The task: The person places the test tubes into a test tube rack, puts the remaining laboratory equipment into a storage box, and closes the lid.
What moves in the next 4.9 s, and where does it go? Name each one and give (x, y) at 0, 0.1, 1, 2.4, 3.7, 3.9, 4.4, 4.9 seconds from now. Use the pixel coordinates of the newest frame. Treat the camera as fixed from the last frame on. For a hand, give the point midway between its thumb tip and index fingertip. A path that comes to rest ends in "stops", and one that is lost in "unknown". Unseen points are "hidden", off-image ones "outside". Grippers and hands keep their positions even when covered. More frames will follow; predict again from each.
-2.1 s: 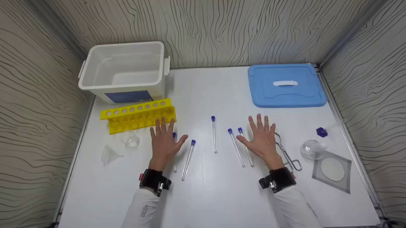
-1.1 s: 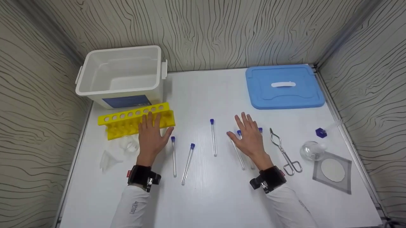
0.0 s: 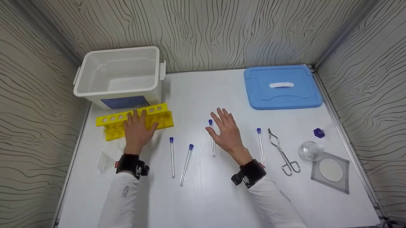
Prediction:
yellow test tube rack: (135, 121) (135, 121) (151, 119) (164, 121) (174, 118) (178, 116) (183, 114) (193, 114)
left hand: (157, 122) (156, 123) (173, 123) (184, 124) (158, 122) (162, 120) (168, 119) (177, 119)
right hand: (214, 126) (214, 127) (204, 125) (195, 125) (205, 121) (209, 119) (215, 115) (225, 115)

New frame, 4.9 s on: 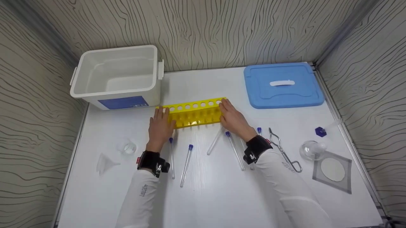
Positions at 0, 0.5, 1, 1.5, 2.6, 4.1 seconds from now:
yellow test tube rack: (192, 114) (204, 114) (211, 115) (214, 116) (219, 118) (217, 119)
left hand: (176, 120) (187, 120) (193, 122) (196, 122) stops
right hand: (225, 115) (236, 116) (243, 117) (248, 118) (249, 117) (239, 116)

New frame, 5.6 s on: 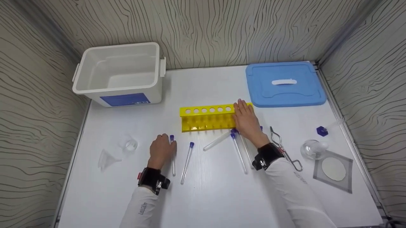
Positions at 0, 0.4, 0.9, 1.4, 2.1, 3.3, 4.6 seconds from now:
test tube with blue cap: (173, 155) (173, 155) (171, 155) (169, 149) (172, 132) (179, 106) (186, 114)
left hand: (176, 146) (178, 147) (177, 146) (176, 139) (177, 122) (183, 102) (192, 110)

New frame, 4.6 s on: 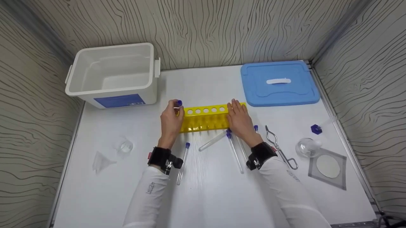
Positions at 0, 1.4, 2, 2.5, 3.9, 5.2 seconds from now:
test tube with blue cap: (183, 163) (183, 163) (183, 163) (182, 164) (182, 150) (189, 111)
left hand: (187, 110) (187, 138) (192, 148) (192, 151) (195, 141) (197, 105)

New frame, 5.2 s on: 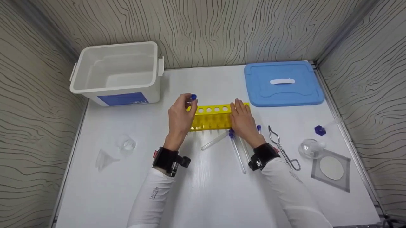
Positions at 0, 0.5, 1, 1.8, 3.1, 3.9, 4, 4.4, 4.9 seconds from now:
left hand: (200, 104) (199, 99) (199, 104) (199, 110) (186, 112) (182, 125) (183, 125) (188, 129) (190, 134)

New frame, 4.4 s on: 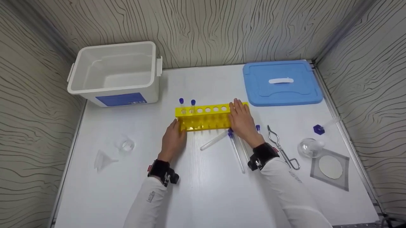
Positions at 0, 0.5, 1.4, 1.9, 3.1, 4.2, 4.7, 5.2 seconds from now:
test tube with blue cap: (261, 144) (261, 144) (261, 144) (261, 145) (262, 132) (247, 109) (229, 105) (212, 102)

